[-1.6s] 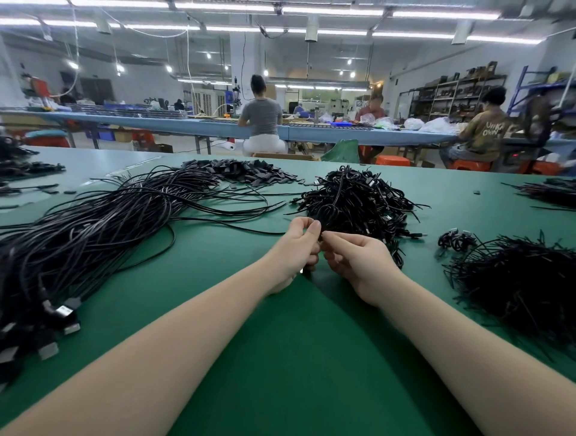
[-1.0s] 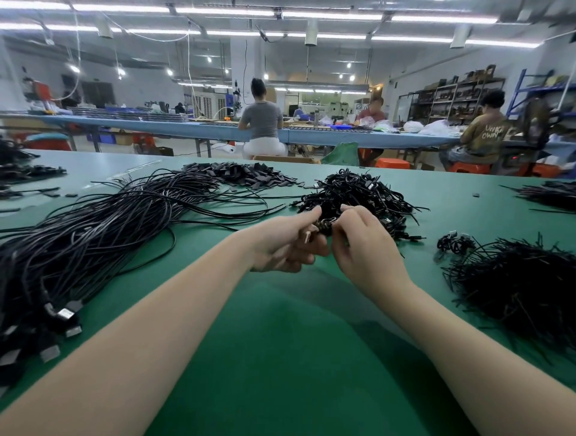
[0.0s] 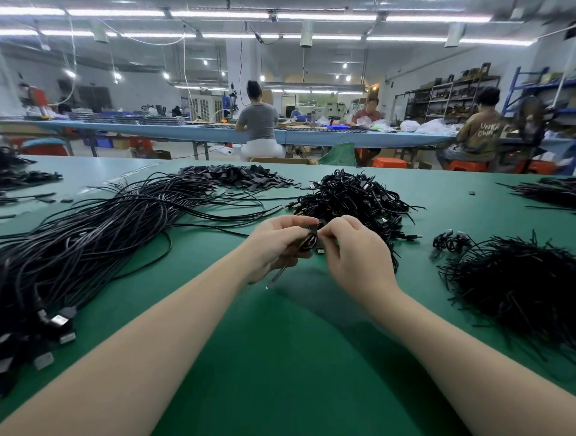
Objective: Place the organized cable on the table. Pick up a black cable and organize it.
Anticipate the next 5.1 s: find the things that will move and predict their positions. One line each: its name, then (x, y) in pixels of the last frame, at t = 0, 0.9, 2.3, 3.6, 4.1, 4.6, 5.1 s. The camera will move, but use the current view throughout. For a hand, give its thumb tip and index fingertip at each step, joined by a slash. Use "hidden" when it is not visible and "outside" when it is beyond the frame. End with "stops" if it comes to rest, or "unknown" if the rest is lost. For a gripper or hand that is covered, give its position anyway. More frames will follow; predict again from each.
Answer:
black USB cable: (311, 240) (314, 242) (329, 183) hidden hidden hidden hidden
black USB cable: hidden hidden hidden hidden (109, 99) (332, 180) (350, 275)
left hand: (308, 232)/(320, 222) (310, 233)/(322, 227) (295, 243)/(304, 245) (97, 246)/(71, 237) (77, 53)/(81, 73) (333, 185)/(324, 172) (279, 200)/(286, 255)
right hand: (322, 234)/(324, 236) (327, 234)/(327, 236) (348, 171)/(344, 167) (303, 261)/(300, 258) (303, 260)/(300, 260) (312, 199)/(313, 168) (347, 161)/(338, 188)

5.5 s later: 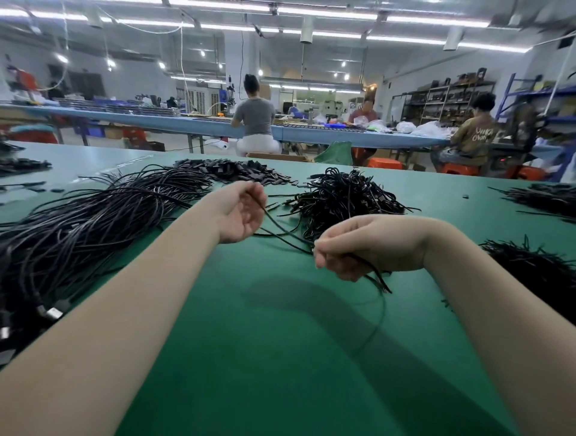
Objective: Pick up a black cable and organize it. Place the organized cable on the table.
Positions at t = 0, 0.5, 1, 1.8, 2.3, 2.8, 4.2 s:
black USB cable: (292, 234) (287, 313) (292, 210) (281, 189) (285, 217) (269, 164) (300, 232)
left hand: (258, 185)/(260, 188) (276, 168)/(299, 191) (283, 153)/(306, 158) (281, 144)/(314, 156) (306, 189)/(310, 230) (269, 122)/(298, 133) (306, 202)/(312, 220)
right hand: (313, 250)/(320, 271) (286, 219)/(282, 237) (290, 208)/(283, 226) (291, 238)/(281, 260) (311, 198)/(320, 222) (287, 241)/(287, 263) (306, 234)/(301, 237)

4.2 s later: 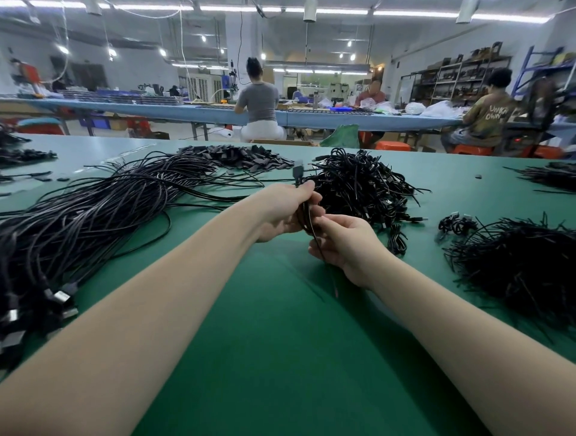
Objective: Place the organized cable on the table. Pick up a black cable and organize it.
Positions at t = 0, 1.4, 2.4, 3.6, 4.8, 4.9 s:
black USB cable: (305, 214) (315, 214) (327, 215) (313, 212) (347, 213) (326, 205)
black twist tie: hidden hidden hidden (478, 187) (349, 218) (334, 211)
left hand: (311, 182)/(318, 201) (316, 188)/(327, 205) (314, 229)/(305, 227) (315, 217)/(301, 234) (343, 214)/(340, 220) (325, 205)/(327, 210)
right hand: (312, 216)/(306, 219) (298, 225)/(320, 229) (331, 213)/(343, 216) (462, 166)/(466, 168) (354, 215)/(352, 217) (335, 208)/(337, 212)

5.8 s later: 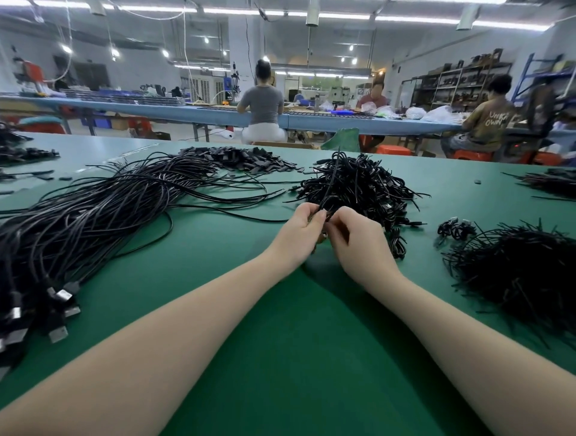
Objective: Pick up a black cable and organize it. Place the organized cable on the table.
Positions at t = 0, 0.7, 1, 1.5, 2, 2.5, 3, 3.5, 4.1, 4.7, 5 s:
black USB cable: (324, 218) (327, 193) (325, 201) (334, 211) (320, 218) (331, 219) (330, 215) (364, 117) hidden hidden hidden
black twist tie: (325, 223) (328, 201) (328, 203) (339, 210) (331, 213) (338, 216) (334, 214) (369, 122) hidden hidden hidden
left hand: (321, 209)/(324, 215) (324, 208)/(321, 198) (325, 197)/(315, 194) (327, 227)/(347, 207) (324, 208)/(331, 199) (329, 224)/(336, 205) (323, 211)/(324, 219) (295, 231)/(307, 231) (215, 209)/(223, 200) (86, 233)/(44, 229) (50, 241)/(44, 244)
right hand: (328, 222)/(332, 232) (331, 203)/(334, 211) (334, 203)/(333, 208) (343, 211)/(343, 212) (346, 215)/(345, 223) (348, 217)/(347, 222) (357, 214)/(353, 222) (380, 120)/(386, 130) (306, 245)/(311, 235) stops

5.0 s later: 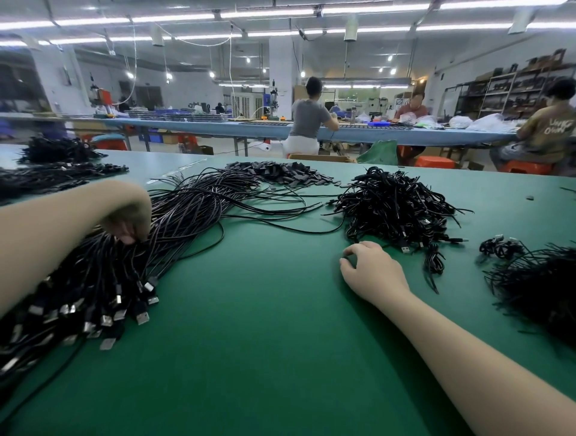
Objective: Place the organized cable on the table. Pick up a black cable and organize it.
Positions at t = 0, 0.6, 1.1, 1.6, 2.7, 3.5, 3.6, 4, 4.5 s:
black USB cable: (135, 245) (298, 166) (375, 199) (336, 199) (344, 216) (345, 204) (339, 205) (332, 203) (330, 186)
left hand: (133, 243)/(127, 245) (308, 150)/(304, 165) (367, 207)/(363, 209) (332, 164)/(358, 178) (368, 192)/(379, 225) (353, 182)/(370, 191) (349, 184)/(363, 195) (334, 184)/(351, 197) (333, 157)/(343, 162)
right hand: (343, 255)/(344, 250) (336, 234)/(360, 191) (384, 192)/(388, 202) (342, 207)/(336, 217) (369, 175)/(374, 199) (358, 189)/(348, 207) (362, 189)/(354, 206) (357, 185)/(348, 200) (336, 213)/(330, 232)

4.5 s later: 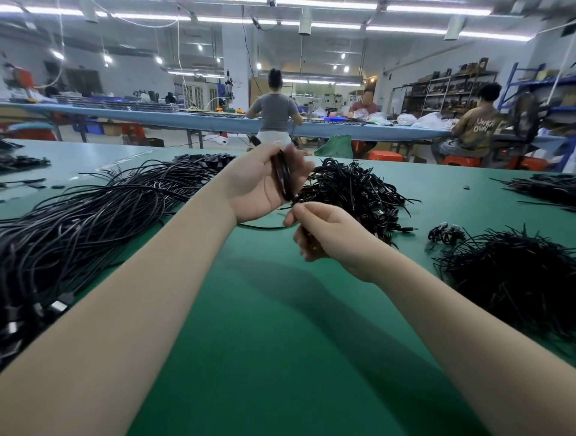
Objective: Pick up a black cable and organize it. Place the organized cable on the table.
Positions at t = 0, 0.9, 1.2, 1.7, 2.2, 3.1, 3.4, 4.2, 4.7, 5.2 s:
black USB cable: (284, 176) (309, 205) (313, 209) (311, 227) (333, 229) (304, 220) (305, 218) (303, 216) (306, 218) (312, 224)
black twist tie: hidden hidden hidden hidden hidden hidden hidden (381, 215) (315, 227) (317, 231)
left hand: (286, 145)/(296, 149) (309, 180)/(317, 195) (310, 183)/(319, 199) (310, 200)/(320, 216) (309, 209)/(299, 209) (303, 224)/(293, 241) (305, 221)/(296, 242) (304, 220)/(296, 240) (312, 223)/(299, 240) (319, 231)/(306, 236)
right hand: (292, 206)/(285, 227) (294, 211)/(297, 224) (306, 214)/(314, 222) (297, 231)/(312, 232) (333, 230)/(341, 248) (438, 275)/(455, 265) (451, 277)/(453, 268) (393, 209)/(378, 210) (320, 222)/(306, 222) (326, 223)/(311, 226)

